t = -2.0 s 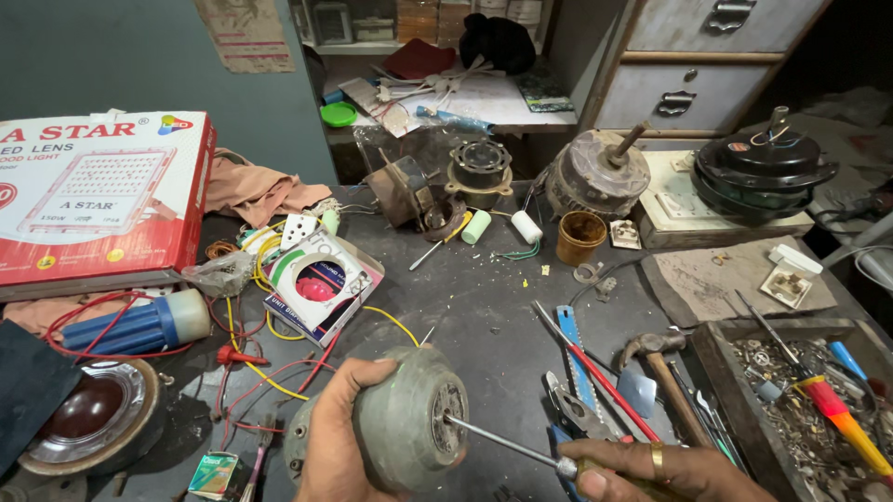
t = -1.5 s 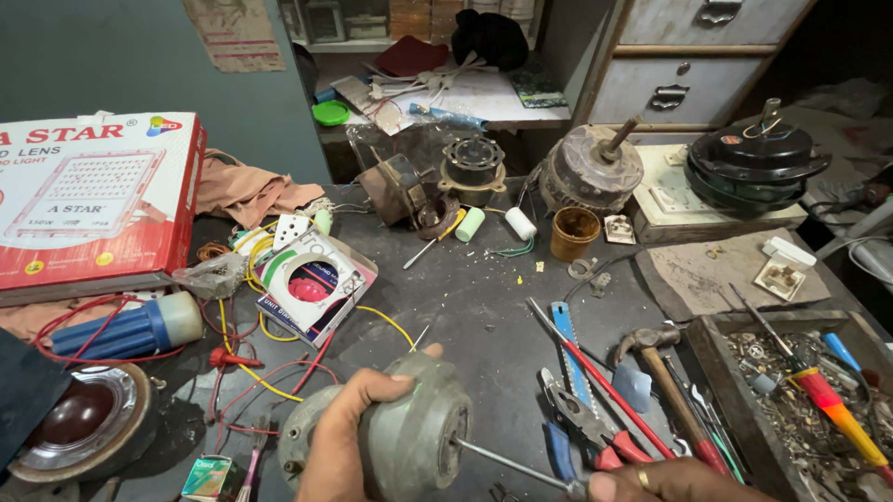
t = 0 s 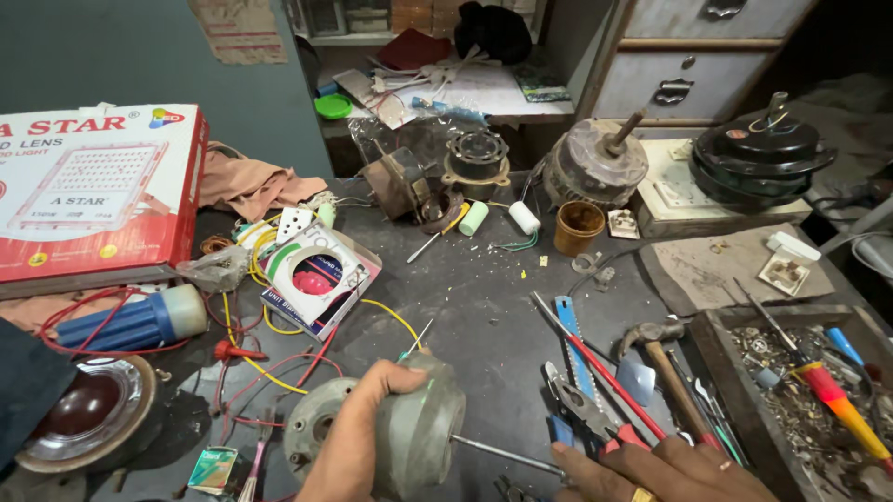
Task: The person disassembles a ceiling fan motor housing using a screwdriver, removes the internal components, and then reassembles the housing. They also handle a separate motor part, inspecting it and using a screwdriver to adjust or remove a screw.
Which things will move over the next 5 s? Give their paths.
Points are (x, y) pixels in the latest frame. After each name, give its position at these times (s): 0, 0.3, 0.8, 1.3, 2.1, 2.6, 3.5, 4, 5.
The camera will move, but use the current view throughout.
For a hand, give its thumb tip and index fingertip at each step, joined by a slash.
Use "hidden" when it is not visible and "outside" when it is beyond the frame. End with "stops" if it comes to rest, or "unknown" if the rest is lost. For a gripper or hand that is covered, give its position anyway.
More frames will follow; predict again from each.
grey-green round housing body: (416, 430) (448, 438) (471, 447) (466, 452) (463, 457) (460, 457) (457, 459) (458, 458) hidden
yellow-handled screwdriver: (561, 473) (620, 450) (587, 449) (553, 408) stops
grey round housing cover with neck: (321, 430) (321, 430) (321, 430) (321, 430) (321, 430) (321, 430) (321, 430) (330, 441) (445, 456)
left hand: (408, 373)/(437, 380) (463, 429)/(457, 388) (516, 484)/(465, 374) (461, 490)/(450, 414) outside/(449, 410) outside/(448, 411) (411, 485)/(396, 385) (339, 461)/(322, 406) (444, 497)/(436, 436)
right hand: outside/(573, 459) (612, 482)/(614, 455) (577, 472)/(607, 452) (528, 465)/(519, 432) (523, 455)/(501, 422) (523, 455)/(502, 428) (522, 453)/(499, 424) stops

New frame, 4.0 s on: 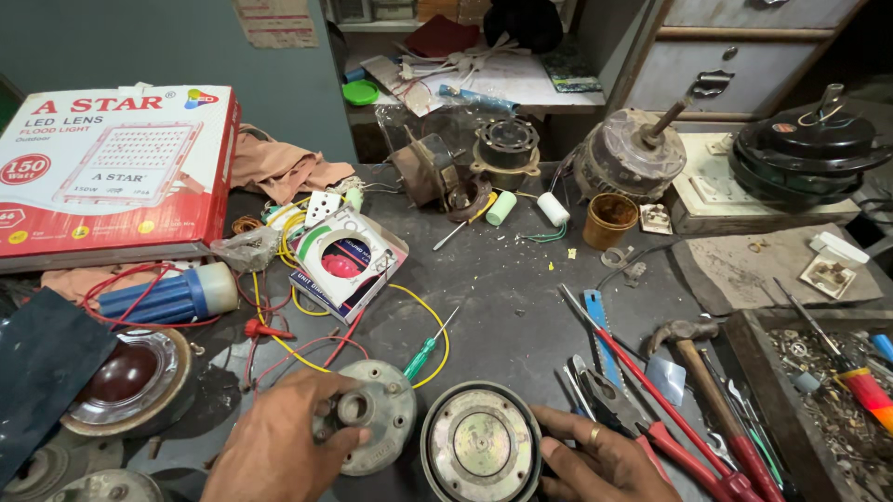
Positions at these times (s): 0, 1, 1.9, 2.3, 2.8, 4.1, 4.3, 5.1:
grey-green round housing body: (481, 443) hidden hidden hidden hidden (497, 450) (505, 439) (503, 441)
grey round housing cover with neck: (363, 416) (481, 439) (488, 438) (488, 438) (487, 440) (455, 431) (467, 421) (463, 415)
left hand: (363, 439)/(347, 385) (469, 480)/(462, 419) (478, 481)/(475, 410) (480, 483)/(476, 409) (450, 454)/(462, 364) (437, 482)/(439, 373) (449, 486)/(450, 362) (434, 466)/(445, 342)
right hand: (548, 437)/(521, 412) (550, 437)/(526, 413) (552, 437)/(524, 412) (551, 446)/(526, 414) (536, 475)/(530, 413) (538, 460)/(508, 413) (508, 483)/(509, 405) (533, 470)/(521, 410)

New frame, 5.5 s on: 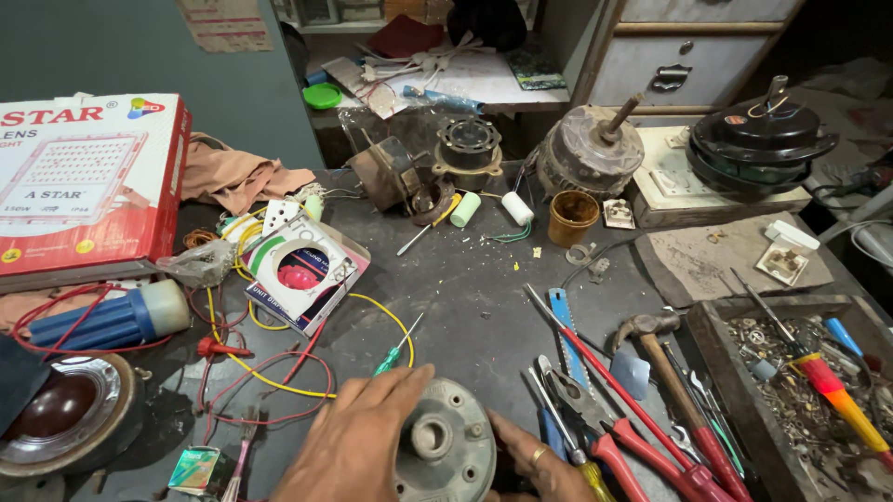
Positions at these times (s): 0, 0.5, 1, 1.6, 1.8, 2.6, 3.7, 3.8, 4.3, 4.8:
grey round housing cover with neck: (440, 441) (442, 441) (438, 448) (432, 447) (438, 447) (454, 462) (447, 455) (446, 451) (438, 444) (436, 447)
left hand: (405, 484)/(419, 363) (416, 488)/(422, 369) (413, 485)/(422, 370) (414, 491)/(422, 369) (411, 482)/(426, 372) (421, 446)/(436, 385) (419, 455)/(429, 377) (419, 463)/(428, 374) (409, 483)/(408, 370) (397, 501)/(397, 381)
right hand: (492, 483)/(485, 410) (492, 487)/(489, 409) (491, 483)/(486, 409) (545, 484)/(535, 436) (535, 489)/(528, 426) (534, 436)/(508, 421) (468, 486)/(476, 408) (470, 480)/(477, 406) (478, 451)/(481, 399) (480, 471)/(481, 397)

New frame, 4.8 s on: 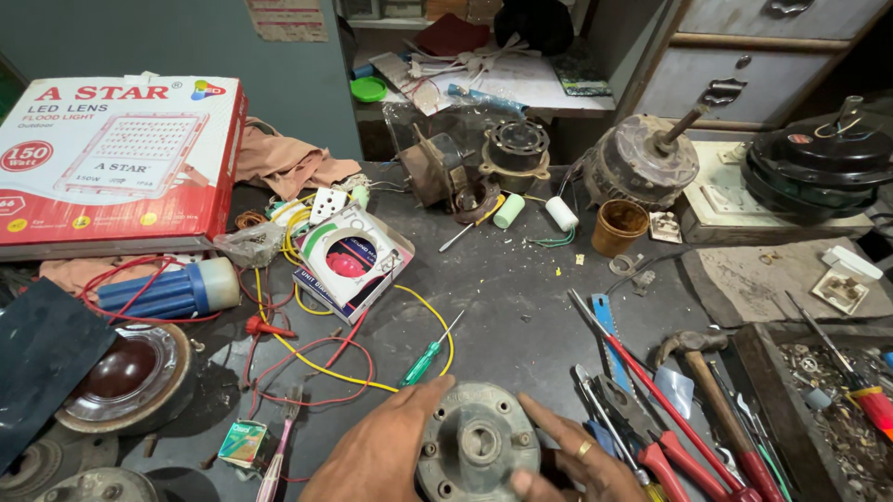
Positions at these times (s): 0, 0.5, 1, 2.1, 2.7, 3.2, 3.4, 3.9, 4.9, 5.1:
grey round housing cover with neck: (480, 443) (478, 445) (477, 445) (480, 446) (491, 463) (490, 459) (490, 459) (482, 446) (477, 443) (474, 443)
left hand: (442, 492)/(444, 374) (441, 494)/(445, 374) (443, 489)/(444, 373) (444, 479)/(451, 371) (453, 464)/(470, 381) (451, 455)/(467, 378) (448, 454)/(466, 378) (438, 459)/(453, 369) (427, 461)/(447, 375) (425, 468)/(449, 373)
right hand: (523, 472)/(523, 398) (544, 497)/(529, 401) (541, 487)/(521, 399) (543, 448)/(528, 406) (572, 455)/(526, 406) (567, 483)/(521, 406) (552, 479)/(521, 406) (531, 466)/(513, 405) (531, 476)/(521, 402) (538, 474)/(521, 406)

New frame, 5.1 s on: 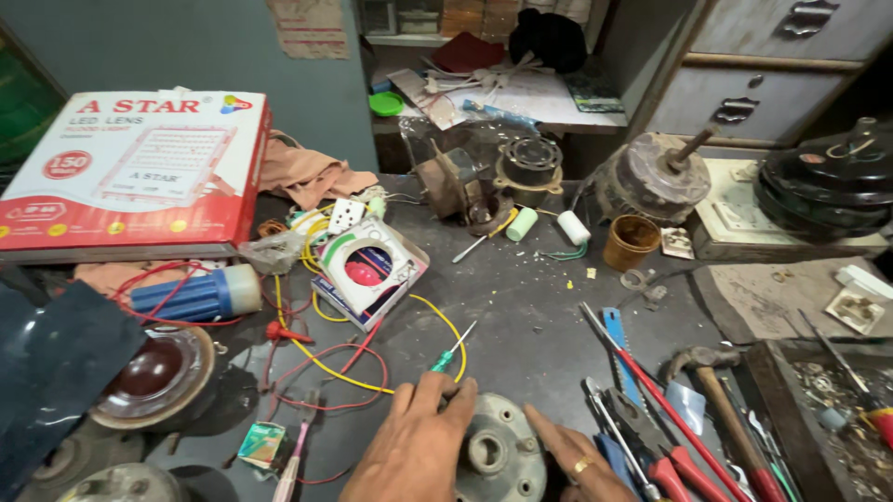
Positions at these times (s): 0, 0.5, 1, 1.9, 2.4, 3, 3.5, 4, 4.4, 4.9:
grey round housing cover with neck: (493, 452) (495, 453) (495, 453) (502, 453) hidden hidden hidden (476, 455) (482, 473) (483, 467)
open white and blue diaphragm box: (370, 272) (370, 272) (370, 272) (370, 272) (370, 272) (348, 270) (362, 271) stops
small shiny green box: (262, 443) (262, 443) (262, 443) (262, 443) (262, 443) (264, 407) (272, 408) stops
small rusty screw: hidden hidden hidden (234, 456) (234, 456) (234, 456) (340, 471) (447, 487) (533, 500) (534, 490)
left hand: (446, 474)/(470, 381) (449, 484)/(472, 381) (447, 501)/(457, 384) (451, 485)/(469, 389) (490, 449)/(485, 407) (481, 454)/(480, 401) (470, 460)/(470, 396) (446, 487)/(441, 388) outside/(454, 392) outside/(454, 391)
right hand: (555, 487)/(538, 417) (567, 473)/(537, 417) (546, 483)/(533, 406) (525, 403)/(521, 351) (240, 403)/(227, 385) (224, 386)/(219, 375) (201, 464)/(201, 444) (466, 380)/(459, 355) outside/(531, 498) outside/(526, 483)

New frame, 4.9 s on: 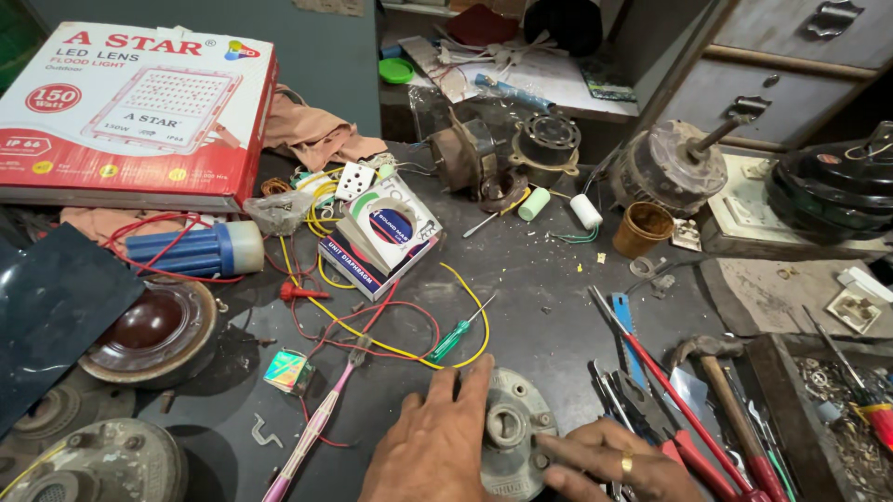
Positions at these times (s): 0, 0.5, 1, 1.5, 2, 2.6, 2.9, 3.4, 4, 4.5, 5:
left hand: outside/(478, 357) outside/(477, 355) outside/(476, 354) outside/(476, 351) (476, 472)/(476, 350) (464, 457)/(478, 354) (463, 460)/(478, 353) (468, 469)/(478, 352) (469, 478)/(477, 352) (472, 481)/(476, 352) (464, 477)/(472, 352)
right hand: (555, 484)/(543, 449) (546, 471)/(542, 457) (540, 467)/(543, 463) (538, 460)/(540, 450) (538, 463)/(545, 455) (537, 469)/(544, 452) (535, 462)/(544, 455) (535, 461)/(543, 455) (528, 454)/(542, 451) (559, 448)/(560, 442) (571, 424)/(563, 428)

